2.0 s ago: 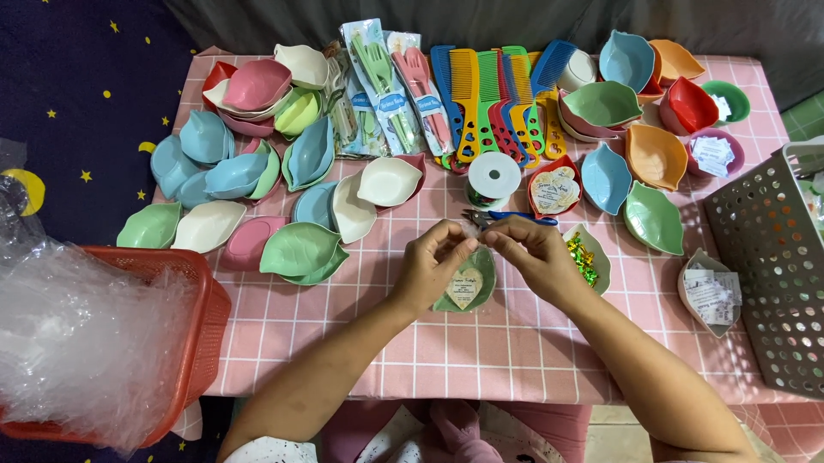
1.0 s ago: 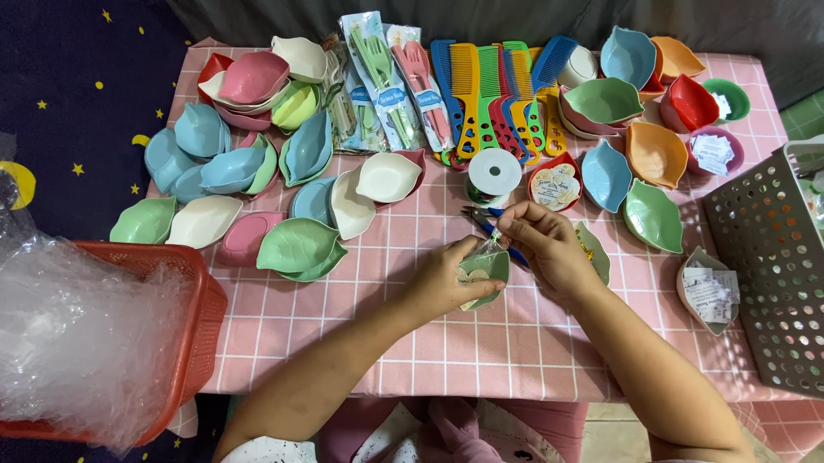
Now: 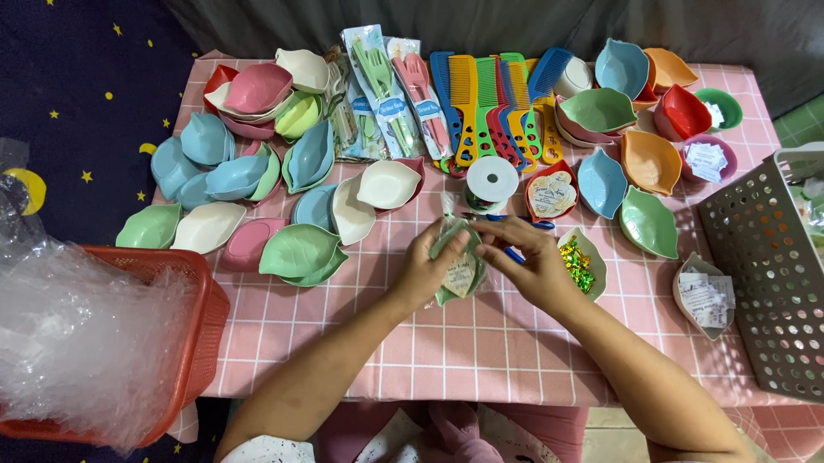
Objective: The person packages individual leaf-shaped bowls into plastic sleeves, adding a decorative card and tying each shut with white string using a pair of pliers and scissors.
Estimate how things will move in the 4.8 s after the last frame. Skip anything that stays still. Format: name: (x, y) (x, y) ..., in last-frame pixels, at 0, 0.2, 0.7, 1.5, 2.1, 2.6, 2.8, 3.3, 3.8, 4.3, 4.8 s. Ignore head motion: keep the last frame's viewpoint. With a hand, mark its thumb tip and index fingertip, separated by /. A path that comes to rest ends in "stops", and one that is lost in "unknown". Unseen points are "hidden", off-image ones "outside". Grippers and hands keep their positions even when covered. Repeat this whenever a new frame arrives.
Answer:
green leaf bowl wrapped in plastic with card: (458, 261) (450, 251) (490, 238) outside outside hidden hidden hidden hidden hidden hidden
clear plastic sleeve: hidden hidden hidden hidden hidden hidden hidden hidden hidden (357, 383) (454, 312)
left hand: (468, 234)/(471, 228) (444, 222)/(455, 220) (460, 242)/(465, 208) (472, 253)/(487, 240) (483, 268)/(498, 260) (457, 353)/(467, 325) (250, 381)/(243, 341) (123, 351)/(124, 340) (46, 391)/(47, 397) (239, 427)/(255, 396) (467, 252)/(469, 228)
right hand: (474, 251)/(468, 224) (467, 263)/(465, 213) (517, 225)/(518, 222) outside outside outside (683, 184)/(683, 191) (630, 190)/(629, 192) (619, 195)/(617, 197) (632, 187)/(637, 195) (654, 182)/(651, 189)

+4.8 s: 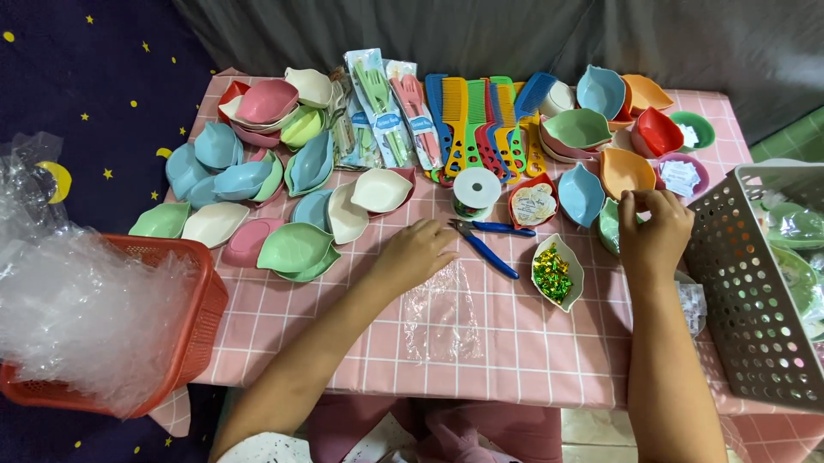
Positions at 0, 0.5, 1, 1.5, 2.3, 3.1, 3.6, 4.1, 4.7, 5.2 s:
clear plastic sleeve: (439, 313) (438, 311) (438, 311) (438, 311) (438, 311) (434, 314) (433, 311) (423, 313) (417, 305) (427, 298)
pink leaf-shaped bowl: (266, 100) (266, 100) (265, 93) (453, 165) (520, 186) (500, 188) (474, 210) (471, 228) (445, 254) (442, 260)
left hand: (453, 257)/(455, 234) (325, 135)/(335, 124) (298, 110)/(298, 106) (461, 218)/(471, 208) (426, 272)/(425, 248) (419, 275)/(425, 270) (446, 269)/(446, 267) (444, 262)/(446, 261) (442, 256)/(443, 253) (438, 252)/(432, 210)
right hand: (628, 195)/(626, 202) (620, 196)/(619, 205) (611, 200)/(616, 213) (578, 189)/(579, 181) (554, 166)/(540, 142) (534, 170)/(526, 162) (502, 187)/(490, 179) (490, 201)/(479, 199) (468, 228)/(459, 225) (472, 232)/(463, 234)

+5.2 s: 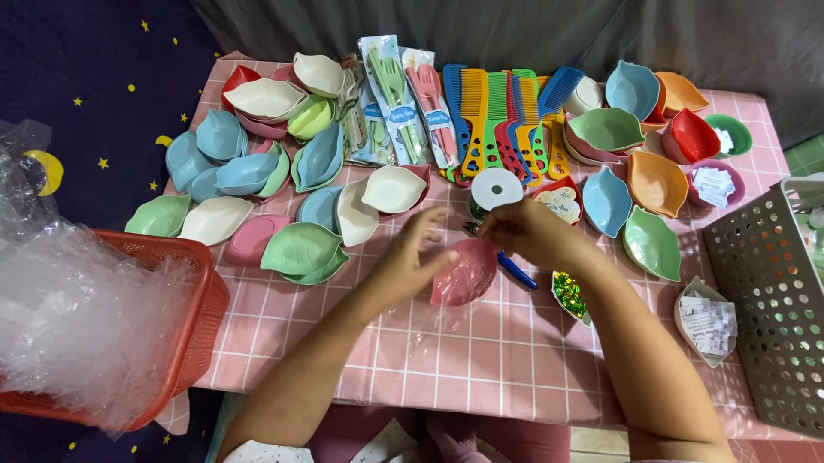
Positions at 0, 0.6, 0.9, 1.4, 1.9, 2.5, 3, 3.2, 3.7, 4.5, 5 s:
clear plastic sleeve: (444, 309) (442, 295) (443, 294) (442, 292) (442, 290) (443, 291) (443, 292) (444, 293) (445, 294) (454, 283) (448, 282)
pink leaf-shaped bowl: (463, 271) (474, 260) (474, 258) (473, 258) (474, 256) (474, 256) (475, 257) (476, 258) (477, 259) (479, 246) (456, 277)
heart-shaped paper card: (560, 203) (560, 203) (560, 203) (560, 203) (559, 203) (561, 203) (563, 188) (577, 165) (521, 205) (473, 250) (454, 283)
left hand: (456, 258)/(451, 213) (453, 254)/(462, 259) (455, 255)/(465, 259) (454, 255)/(464, 256) (455, 258)/(464, 256) (454, 260)/(462, 256) (454, 258)/(465, 255) (455, 259)/(466, 255) (454, 258)/(465, 255) (461, 250)/(464, 245) (459, 253)/(468, 247)
right hand: (492, 238)/(483, 240) (534, 200)/(526, 194) (551, 213)/(566, 189) (565, 203)/(571, 199) (577, 198)/(578, 197) (582, 201)/(581, 200) (562, 197)/(574, 195) (587, 178)/(585, 182) (541, 206)/(532, 207) (499, 213)/(490, 206) (480, 248)/(474, 239)

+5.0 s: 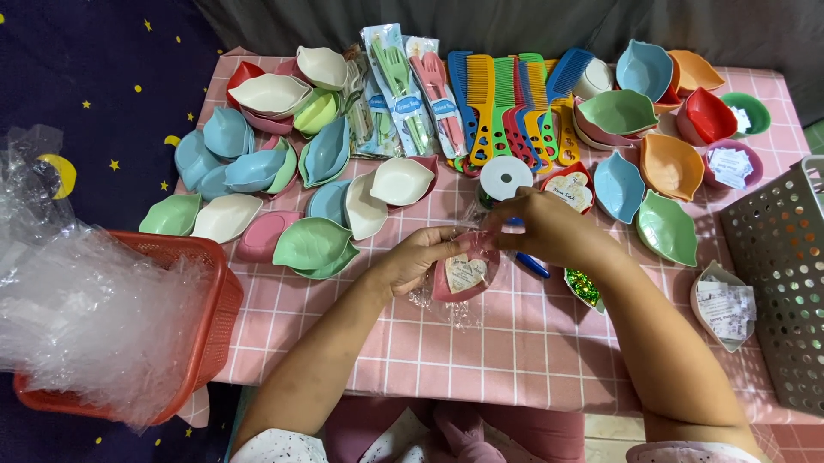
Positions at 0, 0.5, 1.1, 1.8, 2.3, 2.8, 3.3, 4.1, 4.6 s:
clear plastic sleeve: (458, 273) (461, 269) (457, 273) (459, 282) (458, 288) (458, 282) (461, 286) (452, 282) (451, 290)
pink leaf-shaped bowl: (466, 268) (463, 272) (458, 277) (460, 290) (456, 295) (457, 291) (460, 294) (449, 287) (449, 295)
heart-shaped paper card: (465, 273) (465, 273) (458, 282) (459, 295) (454, 303) (457, 296) (461, 300) (450, 291) (450, 300)
left hand: (469, 243)/(477, 236) (468, 234)/(478, 234) (465, 239)/(477, 238) (475, 260)/(487, 251) (463, 246)/(477, 245) (472, 247)/(479, 248) (472, 247)/(481, 251) (480, 250)/(468, 269) (487, 261)/(469, 269)
right hand: (490, 237)/(483, 229) (498, 232)/(501, 233) (491, 244)/(489, 239) (490, 240)/(480, 243) (483, 238)/(473, 245) (487, 239)/(478, 234) (478, 251)/(472, 248) (487, 241)/(497, 251) (480, 238)/(480, 250)

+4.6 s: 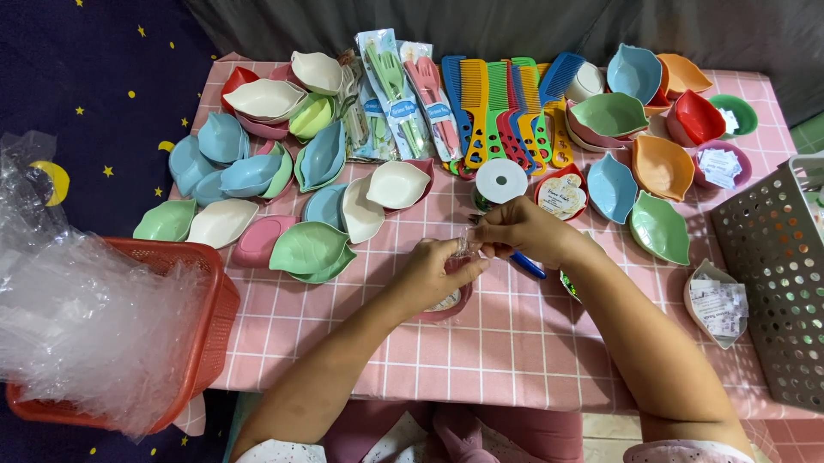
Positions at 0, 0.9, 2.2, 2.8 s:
left hand: (482, 261)/(464, 270) (478, 261)/(477, 268) (473, 254)/(482, 253) (473, 256)/(479, 259)
right hand: (474, 238)/(474, 250) (480, 244)/(470, 240) (481, 246)/(476, 248) (495, 226)/(482, 225)

